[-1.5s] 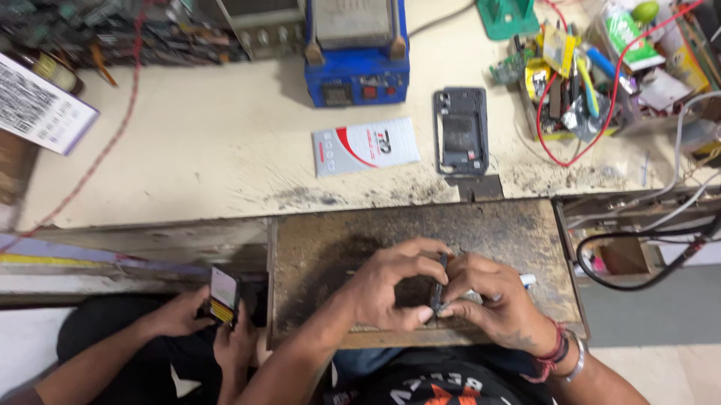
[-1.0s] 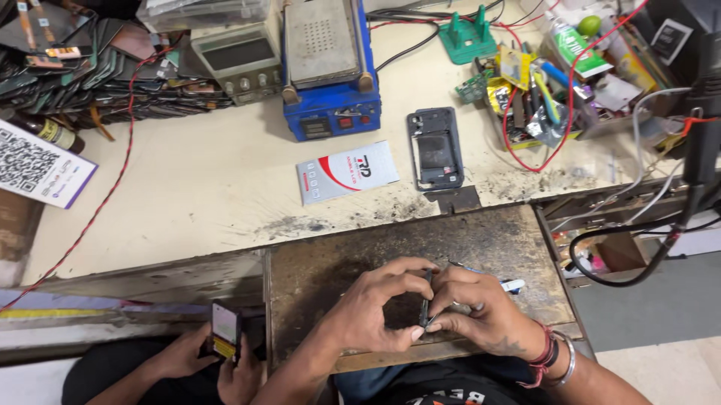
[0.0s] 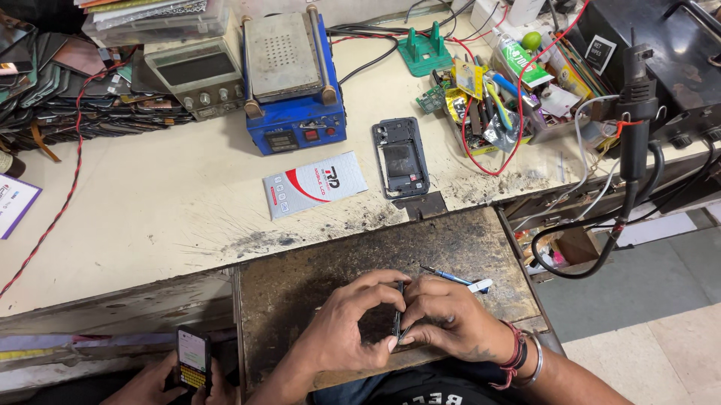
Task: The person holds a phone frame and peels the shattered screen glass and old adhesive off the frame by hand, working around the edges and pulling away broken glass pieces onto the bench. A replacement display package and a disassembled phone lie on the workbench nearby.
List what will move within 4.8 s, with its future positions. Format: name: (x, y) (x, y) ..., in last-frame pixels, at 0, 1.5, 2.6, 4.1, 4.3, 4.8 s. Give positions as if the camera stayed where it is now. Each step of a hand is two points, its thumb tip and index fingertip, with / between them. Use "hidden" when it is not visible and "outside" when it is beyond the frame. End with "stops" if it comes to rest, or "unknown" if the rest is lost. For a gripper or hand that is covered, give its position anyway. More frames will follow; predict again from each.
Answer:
left hand: (389, 345)/(396, 306) (397, 345)/(391, 306) (411, 361)/(408, 310) (417, 357)/(405, 313) stops
right hand: (406, 346)/(407, 327) (405, 352)/(405, 340) (413, 364)/(413, 347) (418, 368)/(426, 355) stops

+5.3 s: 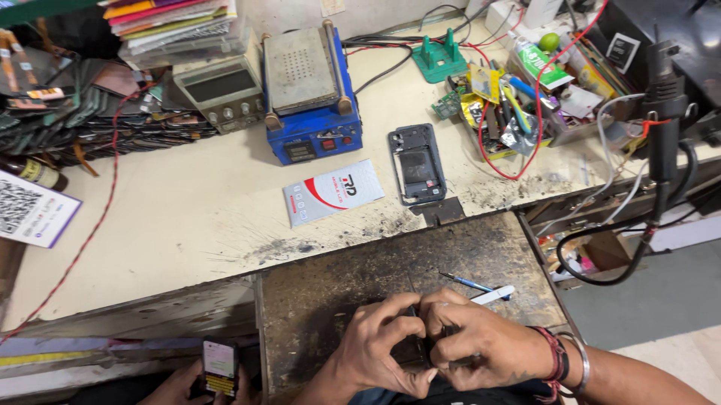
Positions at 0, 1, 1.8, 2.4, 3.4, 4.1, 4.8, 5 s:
phone frame with silver and black plate: (420, 336) (417, 341) (415, 344) (418, 349) (422, 331) (426, 313) stops
left hand: (435, 367)/(419, 325) (433, 367)/(416, 328) (430, 369)/(413, 331) (432, 376)/(414, 340) (431, 364)/(421, 319) (431, 361)/(428, 305) (427, 355)/(423, 305) (426, 354)/(424, 306)
right hand: (444, 372)/(452, 368) (446, 373)/(451, 372) (446, 375)/(446, 368) (452, 377)/(445, 373) (451, 361)/(432, 355) (455, 343)/(444, 340) (456, 355)/(438, 345) (456, 355)/(440, 347)

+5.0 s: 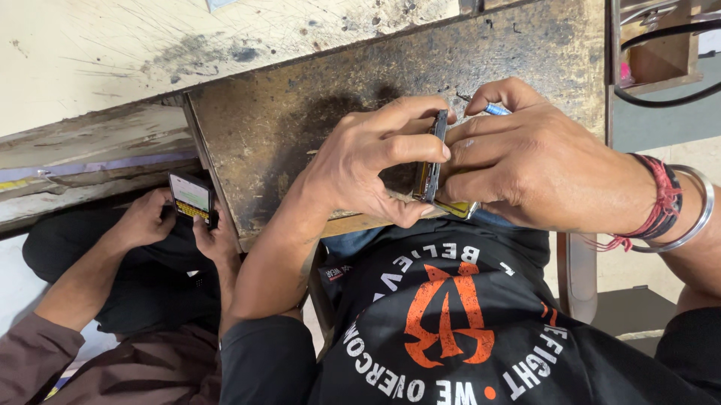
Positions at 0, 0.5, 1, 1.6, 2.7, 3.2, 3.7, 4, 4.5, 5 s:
phone frame with silver and black plate: (434, 159) (425, 156) (426, 158) (421, 152) (405, 166) (414, 180) (396, 161) (381, 137) (344, 113) (321, 112)
shattered black screen with yellow backing: (456, 189) (455, 184) (458, 186) (465, 180) (471, 177) (476, 181) (461, 186) (484, 142) (601, 85) (430, 142)
left hand: (430, 201)/(441, 148) (419, 194)/(431, 142) (422, 195)/(432, 146) (420, 190)/(426, 140) (415, 208)/(424, 117) (403, 209)/(424, 131) (404, 192)/(402, 109) (405, 180)/(391, 100) (375, 162)/(366, 99) (273, 122)/(368, 84)
right hand: (471, 208)/(454, 202) (475, 209)/(451, 204) (481, 215)/(453, 210) (493, 222)/(462, 212) (504, 192)/(487, 181) (457, 176)/(451, 143) (456, 181)/(448, 164) (464, 171)/(489, 169) (573, 117)/(584, 106) (455, 157)/(455, 139)

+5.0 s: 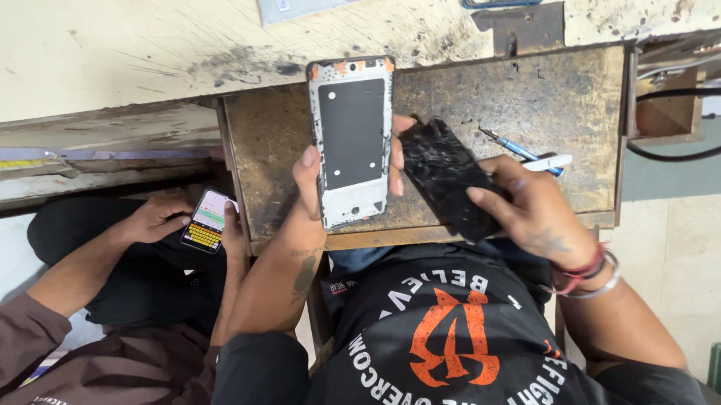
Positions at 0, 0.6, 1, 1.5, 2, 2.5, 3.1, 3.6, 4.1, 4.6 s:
phone frame with silver and black plate: (353, 141) (389, 137) (393, 133) (379, 120) (384, 120) (374, 118) (365, 114) (378, 107) stops
shattered black screen with yellow backing: (451, 178) (435, 165) stops
left hand: (306, 146)/(400, 118) (348, 156)/(415, 140) (361, 156)/(407, 135) (333, 119)/(412, 127) (336, 116)/(413, 119) (326, 118)/(405, 115) (321, 122)/(397, 101) (356, 146)/(400, 90) (371, 150)/(397, 91) (361, 140)/(396, 94)
right hand: (474, 195)/(474, 177) (419, 140)/(435, 110) (411, 113)/(423, 107) (420, 131)/(431, 136) (456, 116)/(460, 118) (459, 185)/(464, 186) (483, 123)/(482, 112) (423, 117)/(422, 100) (422, 115)/(424, 115) (429, 126)/(431, 128)

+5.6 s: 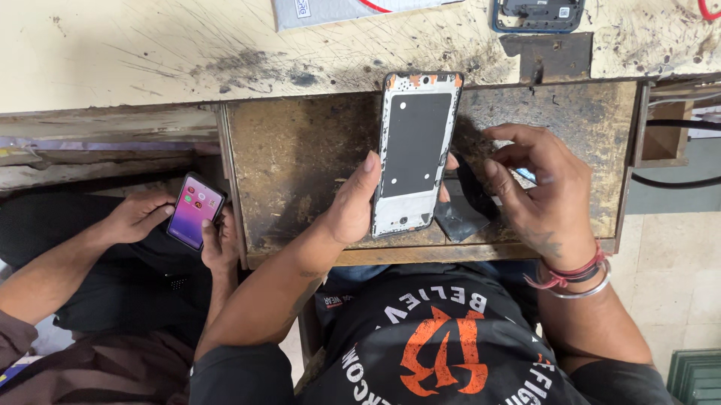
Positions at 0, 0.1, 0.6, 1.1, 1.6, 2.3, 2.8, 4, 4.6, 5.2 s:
phone frame with silver and black plate: (413, 153) (412, 150) (408, 138) (406, 157) (415, 163) (421, 164) (422, 165) (421, 166) (394, 158) (381, 152)
left hand: (367, 154)/(438, 143) (367, 156)/(438, 139) (389, 189)/(430, 127) (410, 230)/(416, 118) (423, 230)/(423, 122) (417, 232)/(436, 140) (416, 230)/(437, 131) (420, 226)/(433, 126) (382, 217)/(410, 109) (381, 218)/(393, 101)
right hand: (492, 165)/(499, 147) (479, 168)/(489, 167) (411, 209)/(418, 186) (419, 219)/(430, 207) (426, 218)/(434, 210) (427, 226)/(438, 216) (445, 234)/(455, 226) (522, 222)/(526, 220) (451, 262)/(471, 260) (420, 240)/(436, 214)

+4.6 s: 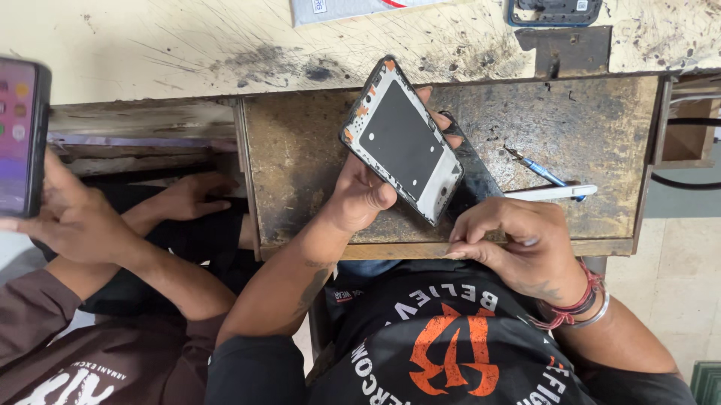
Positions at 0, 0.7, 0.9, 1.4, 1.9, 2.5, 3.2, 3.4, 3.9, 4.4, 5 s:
phone frame with silver and black plate: (401, 141) (389, 135) (393, 138) (407, 149) (413, 150) (394, 138) (413, 157) (414, 160) (422, 169) stops
left hand: (389, 196)/(419, 95) (388, 198)/(402, 87) (396, 202)/(402, 94) (411, 220)/(416, 106) (417, 221)/(423, 107) (392, 197)/(400, 92) (359, 171)/(441, 144) (358, 153)/(441, 150) (378, 159)/(446, 166) (396, 164)/(453, 176) (398, 147)/(453, 170)
right hand: (457, 246)/(477, 244) (426, 223)/(442, 197) (417, 212)/(433, 199) (427, 216)/(444, 204) (440, 223)/(455, 215) (460, 252)/(465, 248) (467, 201)/(474, 191) (474, 173)/(487, 158) (451, 114)/(466, 88) (475, 99)/(479, 94) (487, 84)/(495, 89)

